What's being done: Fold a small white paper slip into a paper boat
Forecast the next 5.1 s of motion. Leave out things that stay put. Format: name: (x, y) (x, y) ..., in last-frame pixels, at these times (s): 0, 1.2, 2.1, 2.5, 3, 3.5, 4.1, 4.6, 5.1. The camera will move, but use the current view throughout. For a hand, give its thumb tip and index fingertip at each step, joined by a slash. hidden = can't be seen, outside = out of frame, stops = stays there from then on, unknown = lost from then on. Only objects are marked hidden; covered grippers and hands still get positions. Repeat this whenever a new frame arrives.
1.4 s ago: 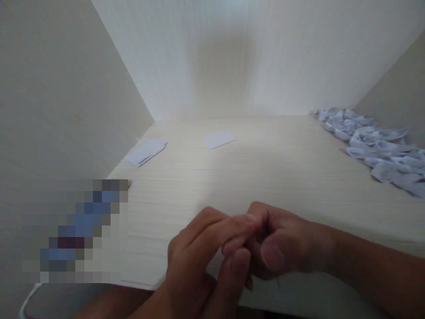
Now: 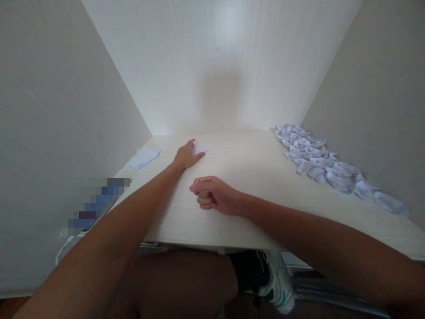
small white paper slip: (201, 148) (204, 153) (200, 159) (198, 158) (200, 151) (198, 159) (191, 160) stops
left hand: (203, 153)/(194, 140) (197, 155)/(189, 149) (199, 160)/(193, 154) (198, 160)/(193, 156) (192, 158)/(192, 156) (194, 156)/(182, 144) (187, 156)/(181, 150) stops
right hand: (189, 191)/(202, 190) (210, 157)/(218, 153) (207, 162)/(214, 154) (209, 163)/(213, 156) (215, 146)/(216, 151) (208, 158)/(214, 150) (219, 144)/(231, 155) (211, 160)/(213, 159) (250, 165)/(223, 182)

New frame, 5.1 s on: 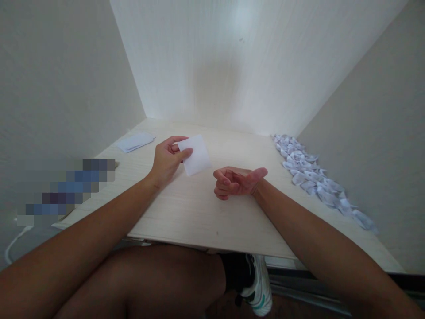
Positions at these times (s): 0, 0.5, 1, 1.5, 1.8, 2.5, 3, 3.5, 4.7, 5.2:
small white paper slip: (195, 154) (196, 155) (196, 157) (203, 156) (205, 158) (204, 160) (203, 162) stops
left hand: (194, 150)/(187, 139) (195, 153)/(189, 143) (197, 153)/(193, 145) (207, 157)/(203, 147) (206, 157)/(203, 149) (207, 159)/(204, 152) (208, 158)/(204, 153) (208, 160)/(205, 156) (205, 155)/(203, 152) (206, 158)/(205, 151)
right hand: (267, 171)/(229, 183) (215, 161)/(214, 146) (206, 166)/(203, 167) (209, 156)/(211, 157) (210, 155)/(217, 150) (207, 158)/(209, 152) (207, 160)/(207, 151) (207, 159)/(207, 154) stops

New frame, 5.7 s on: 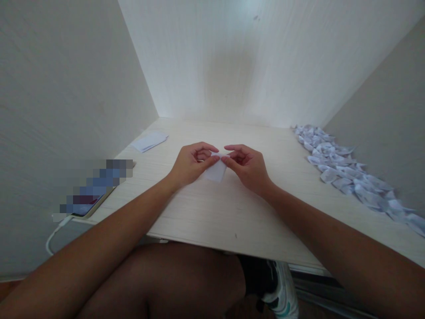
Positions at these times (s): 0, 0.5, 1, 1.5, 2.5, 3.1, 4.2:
left hand: (221, 159)/(218, 153) (222, 157)/(217, 152) (221, 156)/(216, 150) (222, 155)/(216, 151) (222, 157)/(217, 152) (223, 157)/(218, 157) (216, 149)/(211, 154)
right hand: (221, 158)/(223, 150) (221, 158)/(224, 150) (222, 156)/(224, 149) (222, 156)/(224, 150) (225, 152)/(226, 158) (223, 156)/(224, 163) (221, 160)/(221, 165)

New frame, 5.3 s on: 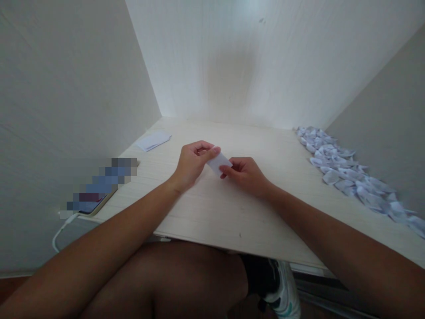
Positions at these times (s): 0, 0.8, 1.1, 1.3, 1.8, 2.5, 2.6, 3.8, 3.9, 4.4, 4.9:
small white paper slip: (218, 162) (219, 154) (220, 156) (218, 155) (223, 152) (224, 150) (223, 150) (226, 155) (226, 155) stops
left hand: (223, 147)/(216, 151) (225, 156)/(218, 153) (223, 156)/(213, 152) (222, 155)/(208, 150) (223, 158)/(218, 152) (225, 157)/(224, 155) (224, 156)/(224, 154) (227, 156)/(225, 147) (228, 157)/(225, 148) (228, 158)/(223, 151) (229, 157)/(224, 151)
right hand: (220, 166)/(223, 174) (226, 156)/(222, 162) (226, 160)/(222, 166) (229, 159)/(225, 150) (232, 158)/(224, 155) (226, 158)/(228, 155) (226, 159)/(228, 156) (230, 155)/(230, 147) (231, 153)/(230, 148) stops

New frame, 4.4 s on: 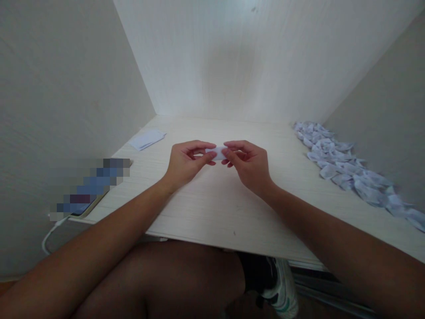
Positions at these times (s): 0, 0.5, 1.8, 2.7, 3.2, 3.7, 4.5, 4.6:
small white paper slip: (218, 153) (219, 155) (216, 163) (216, 163) (217, 162) (215, 164) (214, 152) (217, 148)
left hand: (220, 154)/(216, 147) (221, 153)/(216, 147) (217, 159)/(213, 158) (217, 160)/(213, 156) (215, 158)/(212, 154) (217, 160)/(212, 152) (227, 163)/(216, 155) (227, 160)/(215, 149)
right hand: (221, 150)/(223, 146) (222, 150)/(223, 147) (222, 158)/(224, 163) (219, 160)/(222, 169) (221, 161)/(223, 166) (220, 162)/(223, 170) (221, 155)/(225, 161) (222, 152)/(226, 159)

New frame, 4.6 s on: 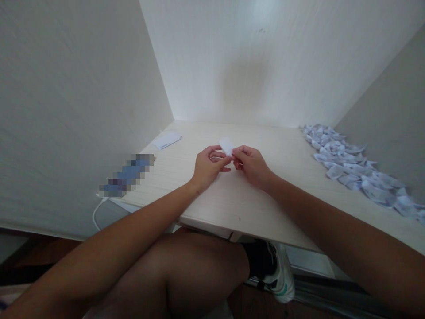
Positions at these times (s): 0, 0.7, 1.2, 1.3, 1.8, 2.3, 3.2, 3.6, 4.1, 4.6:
small white paper slip: (226, 147) (231, 144) (232, 144) (234, 143) (233, 141) (232, 142) (229, 143) (228, 145) (227, 147) (226, 149)
left hand: (235, 157)/(225, 148) (232, 151)/(230, 149) (231, 150)/(233, 154) (232, 149)/(233, 154) (234, 145)/(236, 152) (232, 147)/(235, 153) (230, 148)/(230, 154) (229, 148)/(228, 154) (227, 146)/(226, 155) (225, 146)/(223, 153)

